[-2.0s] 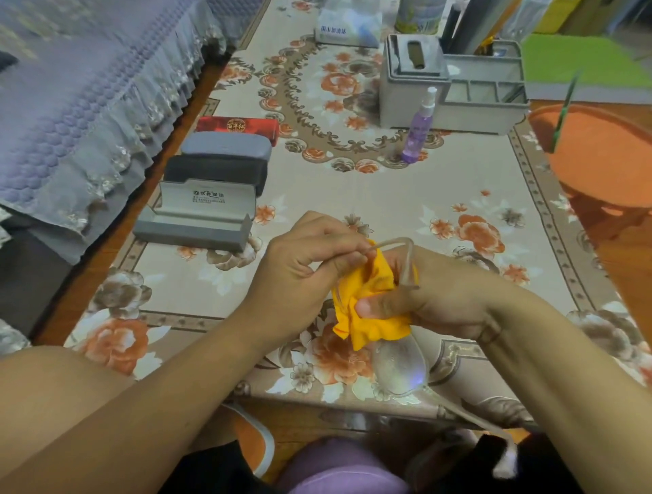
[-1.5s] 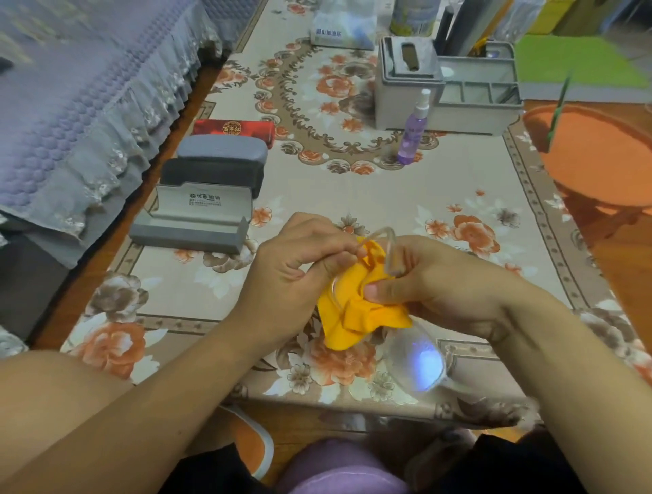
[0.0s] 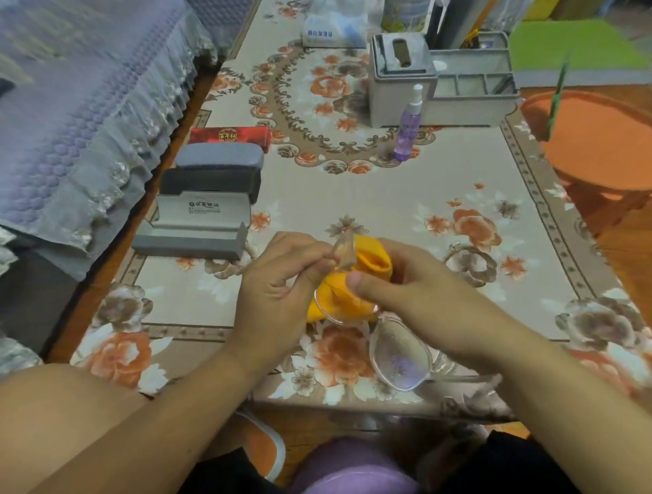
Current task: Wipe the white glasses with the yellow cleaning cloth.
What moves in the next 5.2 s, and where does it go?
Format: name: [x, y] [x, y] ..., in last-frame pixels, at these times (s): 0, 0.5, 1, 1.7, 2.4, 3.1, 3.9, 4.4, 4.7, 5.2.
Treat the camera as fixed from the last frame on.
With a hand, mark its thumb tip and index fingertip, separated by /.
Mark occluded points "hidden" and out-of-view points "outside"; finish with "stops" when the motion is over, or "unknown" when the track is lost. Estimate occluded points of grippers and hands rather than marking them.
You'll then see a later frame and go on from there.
clear-framed white glasses: [377, 320] [377, 336] [373, 325] [370, 337] [386, 353] [384, 313] [369, 259] [377, 293] [375, 291] [377, 296]
yellow cleaning cloth: [352, 281] [350, 297] [358, 307] [360, 313] [369, 326] [384, 280] [441, 234] [382, 277] [369, 277] [367, 295]
left hand: [327, 258]/[337, 251] [336, 261]/[349, 257] [331, 247]/[341, 245] [347, 258]/[352, 258] [357, 266]/[369, 262] [331, 249]/[339, 248] [322, 242]/[328, 237] [337, 262]/[337, 260] [334, 254]/[333, 255] [346, 264]/[344, 264]
right hand: [345, 276]/[340, 273] [366, 322]/[355, 284] [371, 322]/[349, 302] [346, 327]/[350, 317] [364, 339]/[344, 306] [390, 281]/[373, 241] [431, 228]/[444, 202] [383, 285]/[380, 277] [375, 263]/[376, 282] [378, 269]/[391, 296]

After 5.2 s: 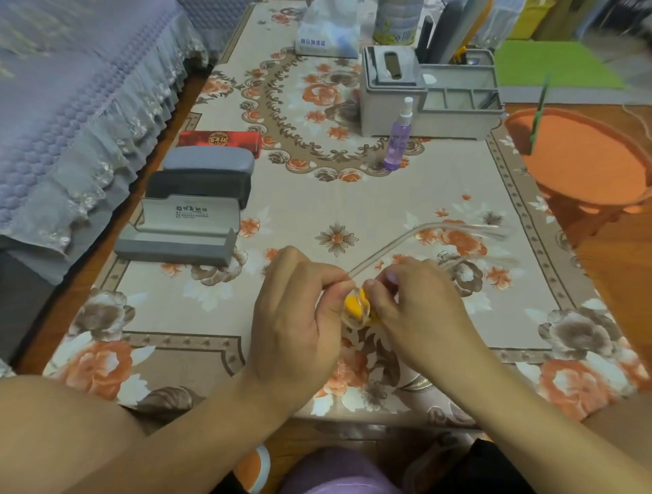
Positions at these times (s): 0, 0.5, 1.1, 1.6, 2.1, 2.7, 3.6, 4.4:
clear-framed white glasses: [367, 306] [359, 313] [311, 246] [368, 320] [384, 345] [372, 342] [349, 281] [318, 262]
yellow cleaning cloth: [357, 305] [343, 322] [411, 287] [407, 252] [348, 302] [370, 323] [437, 222] [422, 177]
left hand: [337, 274]/[334, 274] [324, 276]/[325, 277] [247, 215]/[260, 218] [302, 247]/[321, 247] [336, 267]/[349, 269] [320, 263]/[331, 262] [277, 242]/[290, 242] [254, 222]/[263, 221]
right hand: [368, 279]/[381, 306] [355, 298]/[364, 315] [419, 255]/[427, 275] [431, 225]/[414, 242] [340, 303]/[339, 282] [368, 330]/[373, 321] [457, 211]/[448, 190] [477, 111]/[483, 127]

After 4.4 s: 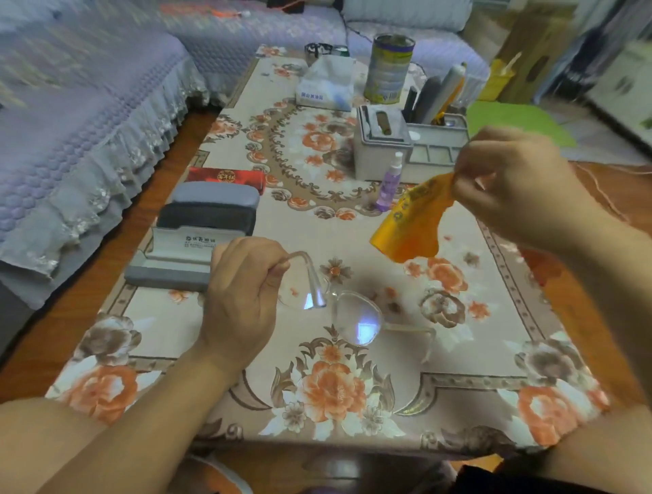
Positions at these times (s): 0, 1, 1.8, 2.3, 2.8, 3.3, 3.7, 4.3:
clear-framed white glasses: [330, 291] [316, 283] [319, 306] [332, 316] [336, 322] [325, 318] stops
yellow cleaning cloth: [415, 222] [348, 314] [329, 357] [331, 363] [337, 371] [333, 371] [332, 393] [321, 386]
left hand: [279, 255]/[283, 255] [267, 241]/[273, 243] [277, 248]/[283, 246] [291, 261]/[323, 259] [317, 311]/[348, 268] [300, 306]/[333, 257] [310, 309]/[341, 263] [305, 300]/[338, 262]
right hand: [458, 174]/[463, 186] [361, 247]/[350, 253] [318, 351]/[308, 349] [322, 354]/[314, 349] [331, 356]/[304, 355] [331, 355]/[313, 370] [320, 398]/[311, 375] [303, 379]/[297, 369]

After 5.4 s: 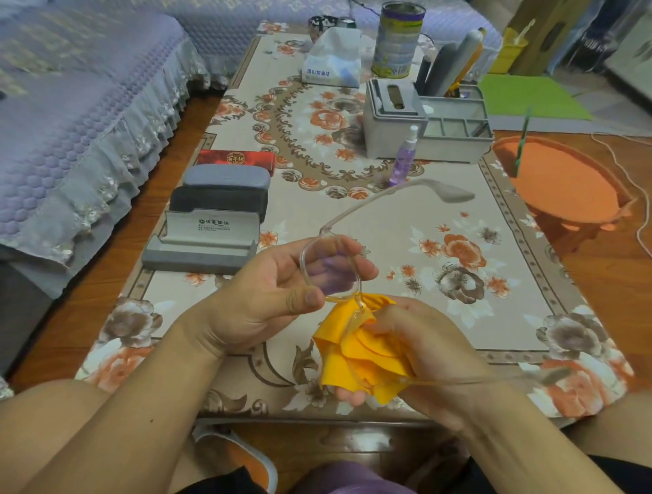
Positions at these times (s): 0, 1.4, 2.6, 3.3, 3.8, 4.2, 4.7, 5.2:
clear-framed white glasses: [359, 299] [358, 299] [359, 306] [317, 229] [343, 242] [338, 241] [334, 236] [327, 251]
yellow cleaning cloth: [359, 346] [362, 336] [363, 357] [444, 319] [433, 305] [437, 291] [438, 308] [454, 282]
left hand: [340, 278]/[365, 244] [342, 289]/[361, 246] [342, 293]/[363, 255] [305, 257]/[291, 196] [327, 264]/[312, 206] [317, 269]/[306, 216] [317, 265]/[302, 211] [330, 264]/[301, 219]
right hand: [356, 334]/[332, 340] [329, 335]/[338, 315] [345, 344]/[334, 328] [450, 288]/[429, 293] [456, 285]/[439, 284] [448, 296]/[443, 292] [445, 314]/[457, 312] [464, 280]/[461, 284]

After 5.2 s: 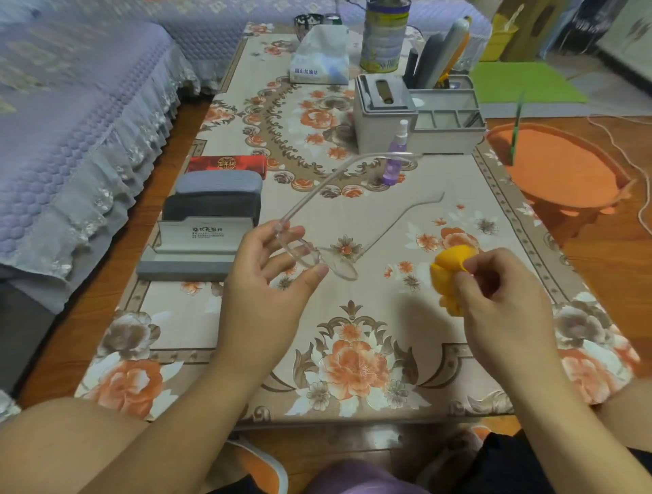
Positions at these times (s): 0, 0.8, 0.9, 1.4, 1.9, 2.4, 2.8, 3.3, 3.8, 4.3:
clear-framed white glasses: [319, 253] [330, 254] [325, 251] [330, 259] [334, 256] [334, 288] [339, 298] [338, 292] [331, 286] [339, 336]
yellow cleaning cloth: [450, 277] [362, 250] [359, 263] [358, 255] [365, 259] [362, 304] [361, 294] [359, 299] [434, 289] [365, 287]
left hand: [323, 266]/[291, 222] [327, 270]/[301, 236] [317, 264]/[293, 233] [339, 279]/[310, 246] [326, 260]/[307, 247] [331, 270]/[322, 278] [331, 270]/[323, 289] [335, 272]/[331, 292] [318, 267]/[322, 271] [327, 307]/[345, 233]
right hand: [460, 275]/[457, 279] [355, 254]/[345, 245] [381, 267]/[358, 239] [358, 285]/[349, 260] [391, 262]/[374, 264] [373, 308]/[344, 296] [349, 297]/[371, 303] [346, 296]/[363, 313] [456, 284]/[447, 271] [388, 255]/[342, 277]

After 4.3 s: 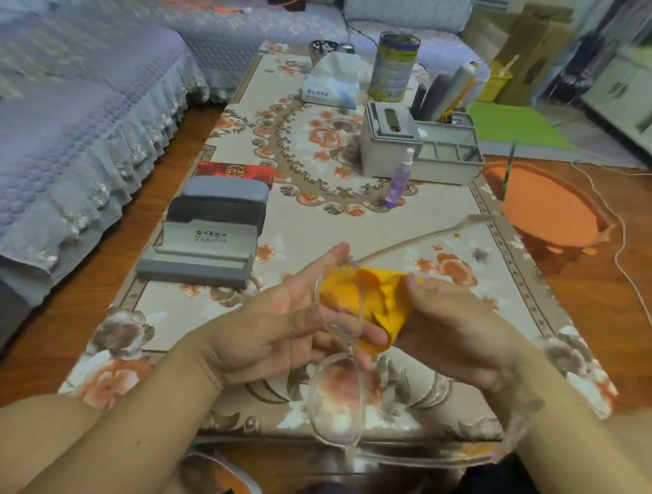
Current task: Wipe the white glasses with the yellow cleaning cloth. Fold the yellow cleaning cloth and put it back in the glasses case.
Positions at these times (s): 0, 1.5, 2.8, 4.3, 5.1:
clear-framed white glasses: [346, 348] [350, 338] [380, 257] [382, 275] [382, 275]
yellow cleaning cloth: [371, 304] [368, 299] [509, 298] [329, 320] [350, 359]
left hand: [340, 319]/[356, 250] [358, 329]/[388, 324] [335, 268]/[369, 238] [312, 281]/[328, 294] [341, 306]/[335, 306]
right hand: [396, 274]/[349, 291] [364, 281]/[359, 287] [514, 281]/[502, 281] [366, 309]/[356, 314] [400, 344]/[385, 353]

